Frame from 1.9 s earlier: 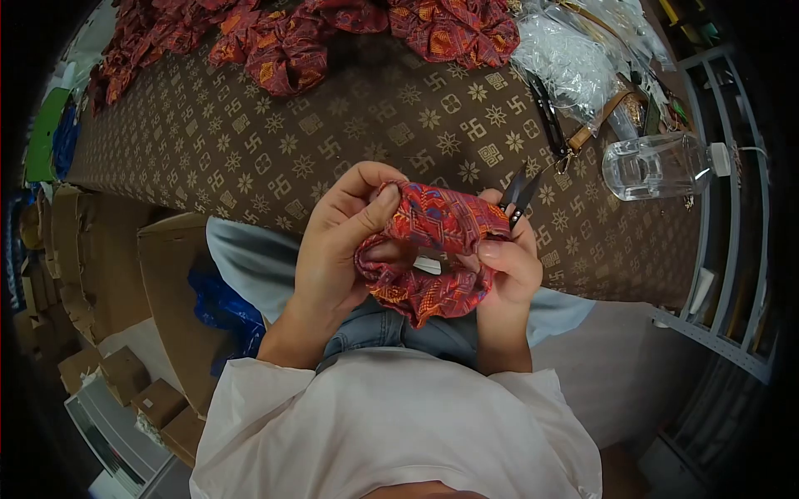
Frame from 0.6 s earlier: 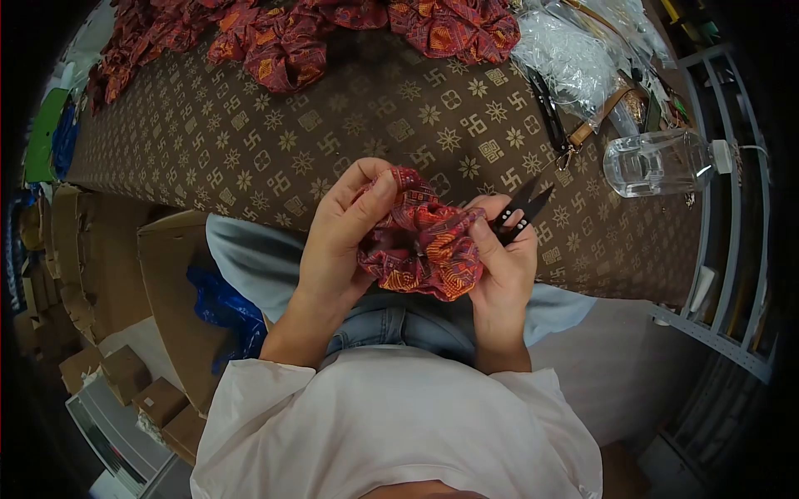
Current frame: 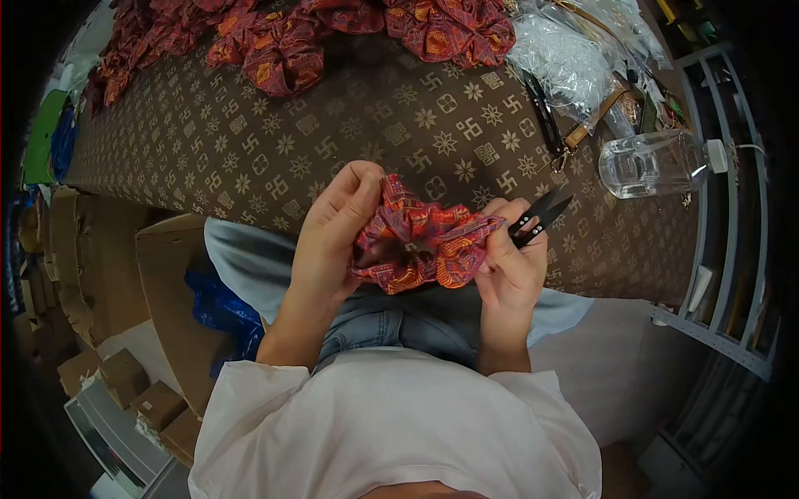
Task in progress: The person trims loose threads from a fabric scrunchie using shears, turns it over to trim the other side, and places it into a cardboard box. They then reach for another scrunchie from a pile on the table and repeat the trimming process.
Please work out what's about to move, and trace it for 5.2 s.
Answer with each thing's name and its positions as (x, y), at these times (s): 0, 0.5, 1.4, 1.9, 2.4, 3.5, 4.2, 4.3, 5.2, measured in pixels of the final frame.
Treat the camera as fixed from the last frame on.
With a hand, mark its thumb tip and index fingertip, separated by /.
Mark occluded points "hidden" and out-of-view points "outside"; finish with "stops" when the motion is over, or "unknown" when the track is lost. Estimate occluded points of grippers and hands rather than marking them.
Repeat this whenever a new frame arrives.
red patterned scrunchie: (422, 240) (437, 247) (458, 247) (443, 217) (424, 232) (425, 249) (419, 227) (419, 237) (433, 244)
black thread shears: (534, 220) (522, 216) (544, 208) (483, 212) (502, 203) (521, 226) (518, 198) (508, 200) (522, 195)
left hand: (366, 179)/(381, 192) (433, 238)/(428, 207) (455, 293)/(459, 211) (425, 213)/(416, 196) (371, 186)/(409, 196) (417, 249)/(420, 227) (371, 193)/(385, 164) (398, 218)/(381, 149) (396, 200)/(408, 173)
right hand: (499, 232)/(497, 229) (472, 216)/(479, 204) (509, 206)/(506, 212) (423, 231)/(466, 186) (477, 234)/(467, 209) (451, 247)/(463, 222) (479, 234)/(479, 195) (461, 230)/(464, 194) (502, 194)/(480, 188)

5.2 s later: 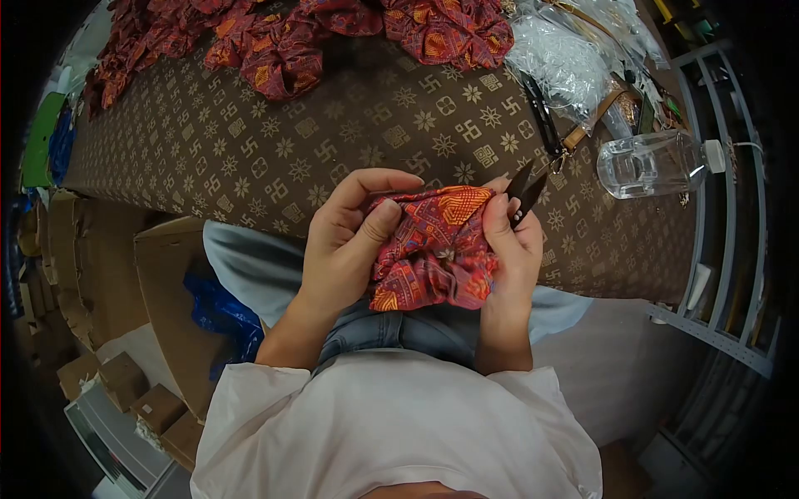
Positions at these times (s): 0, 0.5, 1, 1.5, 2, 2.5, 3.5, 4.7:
red patterned scrunchie: (433, 247) (428, 239) (423, 229) (428, 237) (435, 251) (447, 261) (443, 221) (435, 236)
black thread shears: (522, 197) (493, 205) (501, 204) (517, 210) (525, 224) (525, 227) (548, 189) (519, 186)
left hand: (397, 203)/(408, 176) (443, 261)/(427, 162) (413, 210)/(406, 173) (392, 217)/(396, 175) (392, 226)/(391, 203) (383, 298)/(399, 263) (366, 182)/(386, 185) (374, 190)/(396, 191)
right hand: (502, 197)/(479, 191) (459, 221)/(460, 221) (459, 218)/(466, 196) (476, 240)/(469, 214) (464, 233)/(474, 206) (476, 233)/(471, 212) (529, 193)/(515, 182) (509, 200)/(493, 190)

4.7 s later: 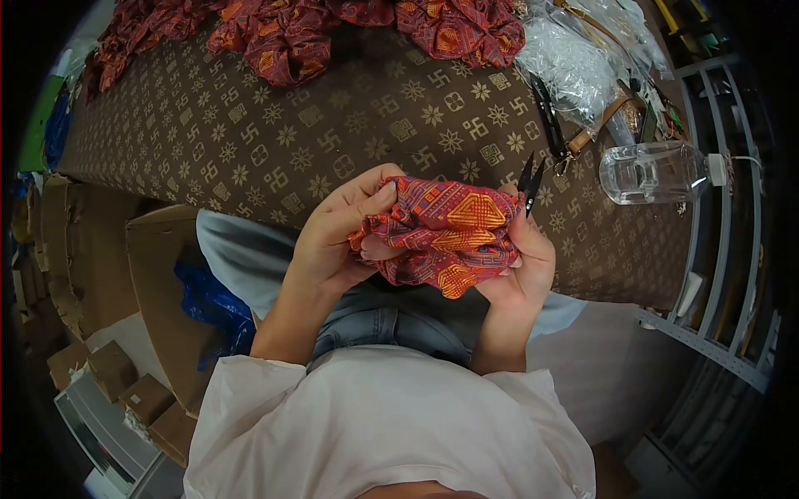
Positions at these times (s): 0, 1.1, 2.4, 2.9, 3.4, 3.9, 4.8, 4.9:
red patterned scrunchie: (443, 233) (433, 211) (434, 241) (444, 229) (422, 230) (447, 255) (441, 252) (436, 249)
black thread shears: (528, 187) (488, 205) (515, 196) (495, 208) (480, 208) (505, 190) (492, 186) (488, 189)
left hand: (384, 183)/(406, 185) (411, 182)/(407, 181) (396, 197)/(404, 229) (457, 273)/(452, 165) (421, 201)/(424, 193) (419, 198)/(439, 215) (406, 215)/(425, 222) (413, 216)/(433, 221)
right hand: (518, 200)/(502, 189) (443, 234)/(466, 191) (485, 245)/(471, 194) (454, 240)/(463, 196) (425, 241)/(447, 191) (502, 245)/(464, 197) (495, 228)/(451, 192) (484, 232)/(451, 196)

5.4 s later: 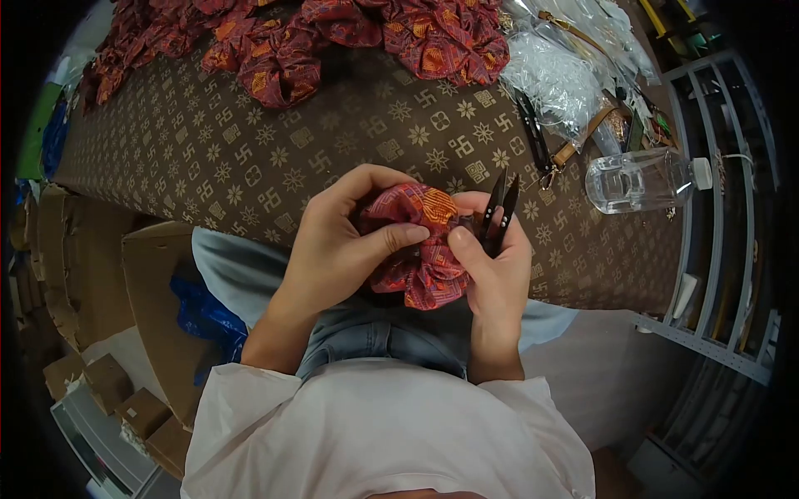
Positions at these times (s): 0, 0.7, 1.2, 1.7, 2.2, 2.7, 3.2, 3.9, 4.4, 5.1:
red patterned scrunchie: (421, 246) (402, 233) (389, 226) (393, 246) (407, 250) (438, 227) (439, 236) (430, 264) (331, 194) (312, 167)
black thread shears: (497, 215) (511, 198) (450, 220) (459, 216) (475, 213) (517, 198) (488, 226) (500, 197) (519, 191) (474, 199)
left hand: (430, 233)/(419, 192) (382, 168)/(379, 156) (377, 158)/(380, 150) (378, 172)/(402, 169) (392, 172)/(410, 175) (416, 219)/(414, 150) (417, 200)/(414, 200) (403, 186)/(429, 206) (328, 167)/(306, 163) (296, 142)/(281, 149)
right hand: (444, 239)/(456, 199) (460, 208)/(474, 191) (410, 226)/(416, 207) (428, 235)/(436, 220) (441, 231)/(440, 212) (485, 215)/(471, 204) (445, 219)/(446, 206) (476, 235)/(461, 217) (481, 189)/(479, 171) (462, 192)/(472, 176)

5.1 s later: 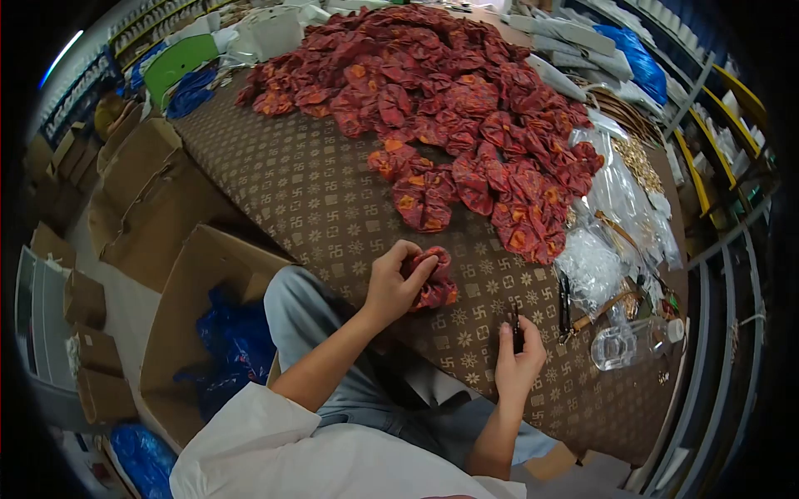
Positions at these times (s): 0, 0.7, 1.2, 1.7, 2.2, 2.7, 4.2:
red patterned scrunchie: (432, 278) (435, 278) (438, 277) (439, 279) (453, 322) (467, 343) (470, 368)
left hand: (430, 259)/(418, 258) (434, 260)/(424, 257) (437, 260)/(427, 257) (436, 262)/(426, 261) (451, 310)/(447, 307) (459, 307)/(465, 317) (476, 335)/(480, 346)
right hand: (510, 327)/(518, 319) (510, 324)/(527, 305) (509, 334)/(524, 307) (513, 332)/(534, 305) (461, 323)/(478, 312) (512, 329)/(495, 321) (502, 341)/(493, 346)

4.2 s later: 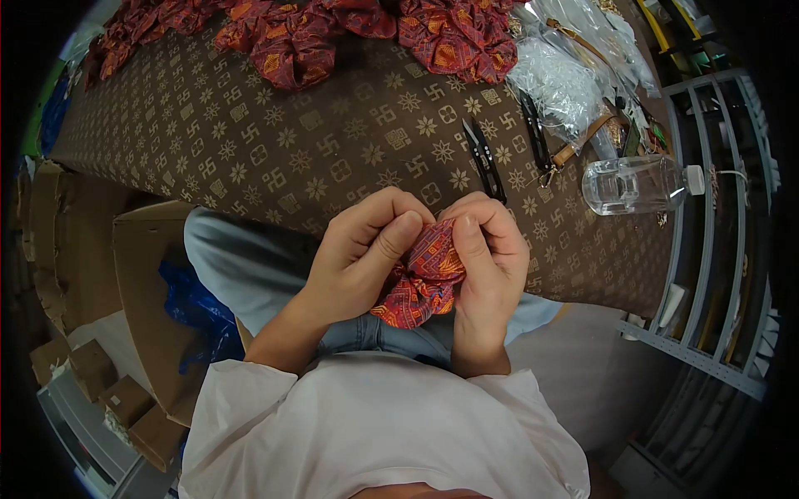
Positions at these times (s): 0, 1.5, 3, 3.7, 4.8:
red patterned scrunchie: (422, 274) (421, 197) (426, 220) (414, 227) (389, 210)
left hand: (414, 219)/(428, 232) (408, 215)/(382, 177) (407, 213)/(410, 174) (365, 173)/(395, 189) (364, 206)/(369, 160)
right hand: (462, 217)/(449, 226) (566, 439)/(590, 375) (485, 200)/(483, 179) (479, 191)/(448, 191) (412, 219)/(424, 188)

